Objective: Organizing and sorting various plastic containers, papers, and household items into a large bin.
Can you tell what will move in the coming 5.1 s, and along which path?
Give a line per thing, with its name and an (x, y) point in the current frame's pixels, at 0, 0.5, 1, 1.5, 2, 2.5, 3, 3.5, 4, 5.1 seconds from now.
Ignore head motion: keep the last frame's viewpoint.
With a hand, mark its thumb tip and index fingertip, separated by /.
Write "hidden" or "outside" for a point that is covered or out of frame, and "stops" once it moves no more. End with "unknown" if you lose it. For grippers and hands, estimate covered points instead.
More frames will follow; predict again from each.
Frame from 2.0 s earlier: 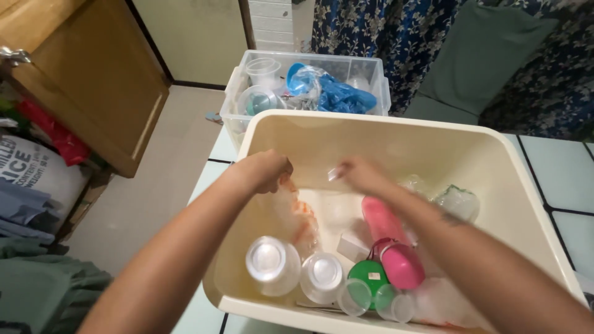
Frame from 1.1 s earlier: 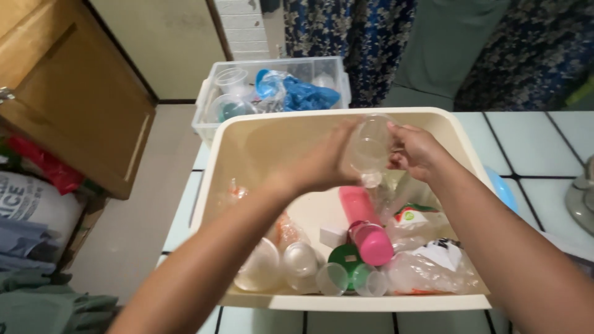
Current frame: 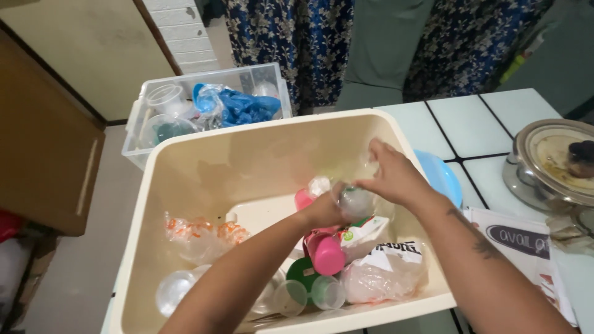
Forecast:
Trigem bag of hinged cups: (382, 274) (382, 274) (388, 263) (337, 203) (331, 183) (305, 203) (290, 240) (263, 211) (210, 188) (201, 187)
stack of clear cups in green-printed sleeve: (356, 204) (353, 208) (359, 204) (339, 191) stops
left hand: (355, 220)/(348, 186) (330, 230)/(331, 211) (359, 286)/(363, 249) (302, 183)/(308, 169) (286, 158)/(288, 142) (280, 141)/(293, 150) (261, 185)/(257, 149) (247, 149)/(220, 137) (199, 157)/(171, 126) (215, 215)/(220, 201)
right hand: (359, 179)/(372, 152) (360, 218)/(362, 190) (363, 170)/(368, 163) (354, 157)/(346, 157) (347, 191)/(339, 147) (322, 167)/(332, 148) (290, 200)/(285, 184) (253, 154)/(264, 153) (216, 183)/(210, 149) (254, 250)/(233, 226)

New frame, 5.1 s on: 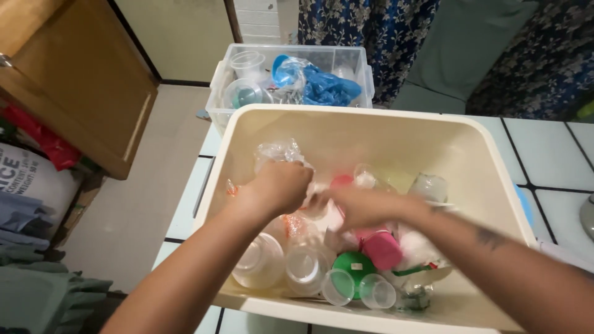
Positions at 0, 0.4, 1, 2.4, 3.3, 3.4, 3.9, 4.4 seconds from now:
clear cup sleeve with orange-patterned end: (288, 227) (298, 226) (278, 239) stops
Trigem bag of hinged cups: (283, 162) (296, 180) (281, 168) (270, 174) (287, 171) (286, 175) (287, 173) (278, 168)
wrapped yellow-green paper cups: (371, 181) (371, 181) (375, 197) (323, 209) (319, 200) (314, 207) (274, 200) (258, 196)
left hand: (298, 193)/(303, 180) (260, 223)/(275, 206) (317, 203)/(306, 185) (319, 205)/(331, 182) (304, 199)/(298, 144) (296, 193)/(286, 141) (268, 179)/(268, 168) (260, 168)/(259, 154)
right hand: (335, 234)/(315, 207) (313, 290)/(291, 254) (379, 208)/(363, 185) (349, 209)/(340, 141) (328, 197)/(335, 158) (320, 209)/(321, 170) (288, 220)/(274, 192) (272, 213)/(267, 190)

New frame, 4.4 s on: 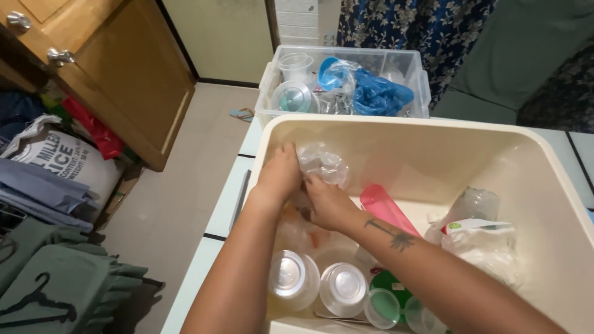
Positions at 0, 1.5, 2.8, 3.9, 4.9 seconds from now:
clear cup sleeve with orange-patterned end: (295, 234) (270, 254) (312, 233) (317, 236) (317, 236)
Trigem bag of hinged cups: (320, 172) (333, 207) stops
stack of clear cups in green-printed sleeve: (473, 206) (473, 206) (484, 215) (470, 154) (448, 153)
left hand: (295, 169)/(294, 155) (274, 255)/(264, 224) (309, 194)/(314, 186) (383, 174)/(377, 151) (353, 145)/(364, 141)
right hand: (305, 215)/(301, 192) (388, 170)/(389, 144) (484, 205)/(506, 180) outside/(581, 126) (492, 151)/(485, 123)

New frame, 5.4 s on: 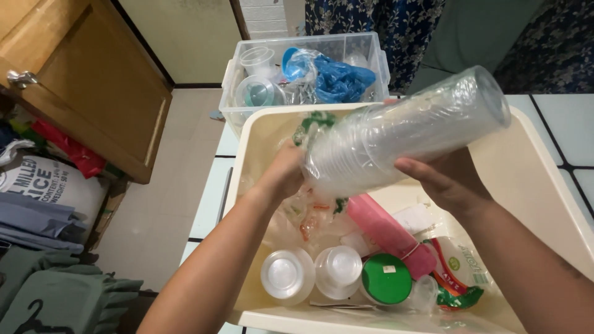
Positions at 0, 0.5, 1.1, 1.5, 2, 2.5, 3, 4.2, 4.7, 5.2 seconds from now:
stack of clear cups in green-printed sleeve: (394, 135) (387, 155) (377, 166) (365, 166) (363, 171) (330, 165) (295, 165) (0, 323) outside (47, 210)
left hand: (322, 147)/(328, 133) (323, 130)/(341, 138) (311, 124)/(337, 128) (306, 120)/(304, 100) (316, 116)/(332, 134) (283, 118)/(305, 125) (235, 136)/(261, 131) outside/(7, 267) outside outside/(83, 203)
right hand: (396, 166)/(395, 107) (370, 189)/(381, 121) (347, 195)/(355, 126) (336, 196)/(360, 127) (339, 191)/(358, 130) (310, 204)/(326, 119) (267, 137)/(227, 131) (35, 253)/(33, 244) (18, 231)/outside (109, 185)/(86, 174)

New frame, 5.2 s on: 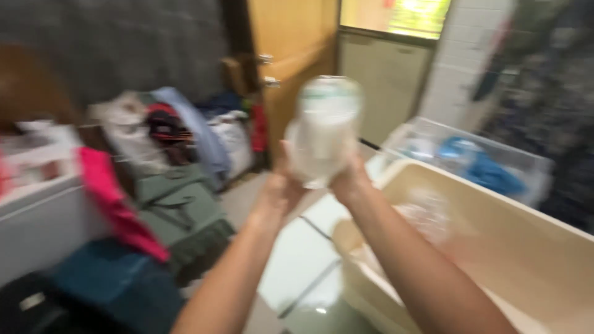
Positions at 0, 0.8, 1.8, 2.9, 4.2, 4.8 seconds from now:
stack of clear cups in green-printed sleeve: (325, 130) (500, 218) (428, 263) (479, 267) (497, 277) (449, 273)
pink water bottle: (463, 273) (463, 273) (472, 303) (592, 221) outside (536, 270)
left hand: (289, 144)/(323, 140) (453, 210)/(443, 219) (421, 263)/(438, 247) (508, 232)/(522, 189) (505, 285)/(517, 258) (451, 262)/(488, 257)
right hand: (342, 137)/(327, 130) (503, 215)/(512, 198) (468, 322)/(484, 280) outside outside (519, 275)/(534, 242)

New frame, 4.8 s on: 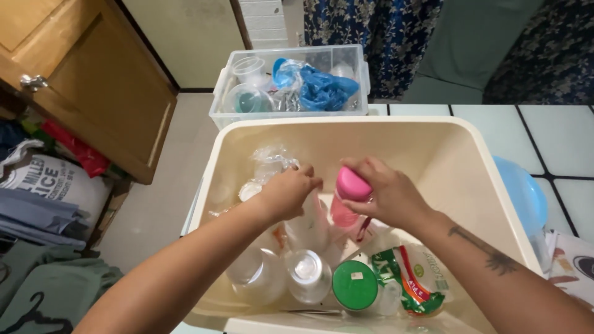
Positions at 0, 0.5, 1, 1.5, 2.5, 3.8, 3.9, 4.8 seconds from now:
stack of clear cups in green-printed sleeve: (306, 218) (333, 200) (338, 203) (339, 192) stops
pink water bottle: (350, 197) (378, 183) (387, 170) (593, 132) (562, 293) (576, 270) stops
jar with green lid: (355, 286) (355, 286) (355, 286) (355, 286) hidden (352, 284) (349, 283) (413, 182)
left hand: (300, 211)/(326, 187) (326, 187)/(341, 168) (346, 196)/(356, 148) (487, 193)/(505, 111) (557, 266)/(566, 207) (332, 169)/(319, 130) (330, 172)/(317, 135) (380, 216)/(382, 204)
right hand: (344, 203)/(343, 162) (368, 183)/(375, 142) (377, 163)/(397, 123) (578, 124)/outside (565, 294)/outside (369, 307)/(339, 266) (366, 303)/(336, 263) (421, 201)/(409, 161)

